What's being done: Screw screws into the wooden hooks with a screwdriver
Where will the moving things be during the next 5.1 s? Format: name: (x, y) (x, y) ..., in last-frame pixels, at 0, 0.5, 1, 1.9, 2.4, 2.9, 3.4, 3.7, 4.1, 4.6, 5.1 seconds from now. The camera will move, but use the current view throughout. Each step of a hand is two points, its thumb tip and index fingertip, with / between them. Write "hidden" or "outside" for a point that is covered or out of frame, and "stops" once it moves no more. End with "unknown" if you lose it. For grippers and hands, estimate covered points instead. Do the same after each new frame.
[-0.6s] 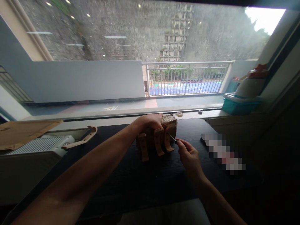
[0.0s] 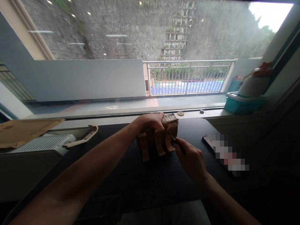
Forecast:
black-handled screwdriver: (177, 141) (175, 140) (177, 140) (177, 141) (173, 138) (178, 140) (176, 139) (174, 138) (174, 137) (174, 134) (178, 141)
left hand: (165, 134)/(164, 120) (165, 135)/(165, 121) (165, 135)/(164, 120) (165, 135)/(165, 120) (164, 134)/(165, 121) (164, 133)/(165, 121) (163, 130)/(165, 120) (162, 129)/(164, 120) (163, 129)/(165, 120) (162, 128)/(165, 120) (164, 133)/(165, 121)
right hand: (178, 146)/(175, 139) (180, 146)/(175, 138) (179, 141)/(176, 139) (177, 144)/(176, 134) (182, 143)/(175, 140) (179, 144)/(177, 138) (180, 146)/(175, 139) (180, 145)/(174, 138) (181, 145)/(175, 137) (187, 143)/(176, 136) (180, 146)/(178, 139)

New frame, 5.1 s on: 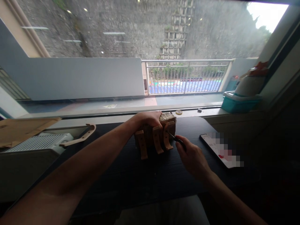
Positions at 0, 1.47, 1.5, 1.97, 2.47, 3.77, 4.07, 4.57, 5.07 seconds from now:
black-handled screwdriver: (175, 139) (178, 141) (178, 142) (180, 138) (184, 143) (160, 150) (149, 149) (152, 145) (150, 144)
tape-wrapped block with three wooden hooks: (156, 136) (156, 136) (156, 136) (156, 135) hidden (149, 153) (148, 152) (146, 151) (147, 150)
right hand: (178, 144)/(176, 136) (178, 145)/(177, 137) (178, 146)/(176, 137) (183, 136)/(181, 140) (190, 145)/(185, 140) (166, 149)/(160, 156) (158, 145)/(154, 154) (153, 142)/(158, 148) (152, 144)/(157, 147)

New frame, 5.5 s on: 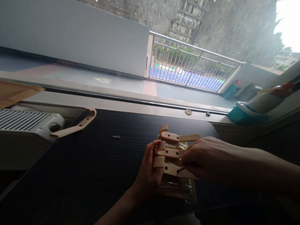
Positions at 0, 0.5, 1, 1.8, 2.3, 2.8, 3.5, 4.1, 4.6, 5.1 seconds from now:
black-handled screwdriver: (185, 167) (181, 170) (188, 166) (192, 166) (188, 163) (195, 160) (188, 164) (187, 164) (189, 168) (192, 166)
right hand: (189, 167)/(196, 175) (187, 171)/(190, 180) (187, 162)/(190, 161) (195, 168)/(193, 167) (188, 155)/(194, 161) (195, 152)/(203, 162) (190, 156)/(196, 164) (190, 157)/(193, 162) (191, 167)/(191, 174) (193, 166)/(193, 167)

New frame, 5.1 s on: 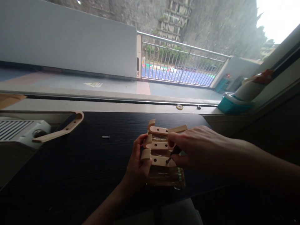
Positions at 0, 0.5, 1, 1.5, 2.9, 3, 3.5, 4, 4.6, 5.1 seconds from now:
black-handled screwdriver: (174, 153) (172, 155) (169, 156) (172, 152) (195, 146) (194, 146) (194, 146) (187, 153) (179, 156) (178, 154)
left hand: (150, 155)/(148, 135) (150, 155)/(147, 136) (150, 156)/(148, 136) (150, 156)/(148, 136) (163, 166)/(154, 137) (163, 166)/(155, 138) (163, 166)/(158, 142) (163, 166)/(160, 140) unknown
right hand: (175, 152)/(176, 154) (175, 150)/(179, 155) (176, 151)/(176, 160) (172, 151)/(176, 154) (187, 155)/(187, 157) (188, 155)/(187, 157) (195, 154)/(191, 148) (195, 154)/(187, 156) (182, 157)/(180, 163) (183, 155)/(187, 156)

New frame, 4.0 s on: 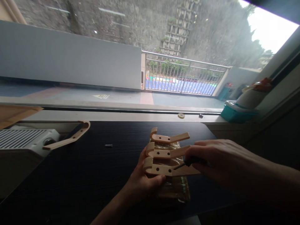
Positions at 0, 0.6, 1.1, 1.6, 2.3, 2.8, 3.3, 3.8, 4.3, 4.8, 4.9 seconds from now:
black-handled screwdriver: (187, 162) (178, 164) (178, 163) (175, 165) (170, 169) (172, 167) (172, 167) (173, 165) (175, 160) (175, 166) (179, 161)
right hand: (194, 163)/(186, 164) (181, 166)/(179, 172) (182, 163)/(187, 165) unknown

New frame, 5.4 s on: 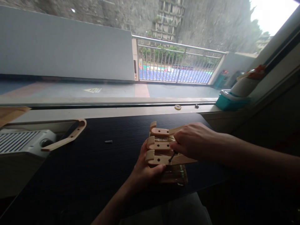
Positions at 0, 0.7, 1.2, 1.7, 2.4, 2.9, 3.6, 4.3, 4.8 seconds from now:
black-handled screwdriver: (174, 154) (177, 153) (182, 147) (178, 148) (173, 149) (173, 145) (175, 147) (176, 152) (178, 152)
left hand: (165, 165)/(159, 144) (164, 165)/(159, 143) (162, 165)/(152, 140) (163, 163)/(151, 139) (164, 163)/(151, 137) (162, 165)/(152, 140) (163, 165)/(157, 141) (164, 165)/(161, 145) (165, 165)/(158, 143)
right hand: (173, 145)/(182, 150) (176, 145)/(188, 152) (182, 146)/(183, 150) (181, 148)/(182, 152) (178, 152)/(176, 154) (170, 140)/(174, 144) (173, 139)/(179, 143) (173, 144)/(184, 149) (176, 143)/(186, 151)

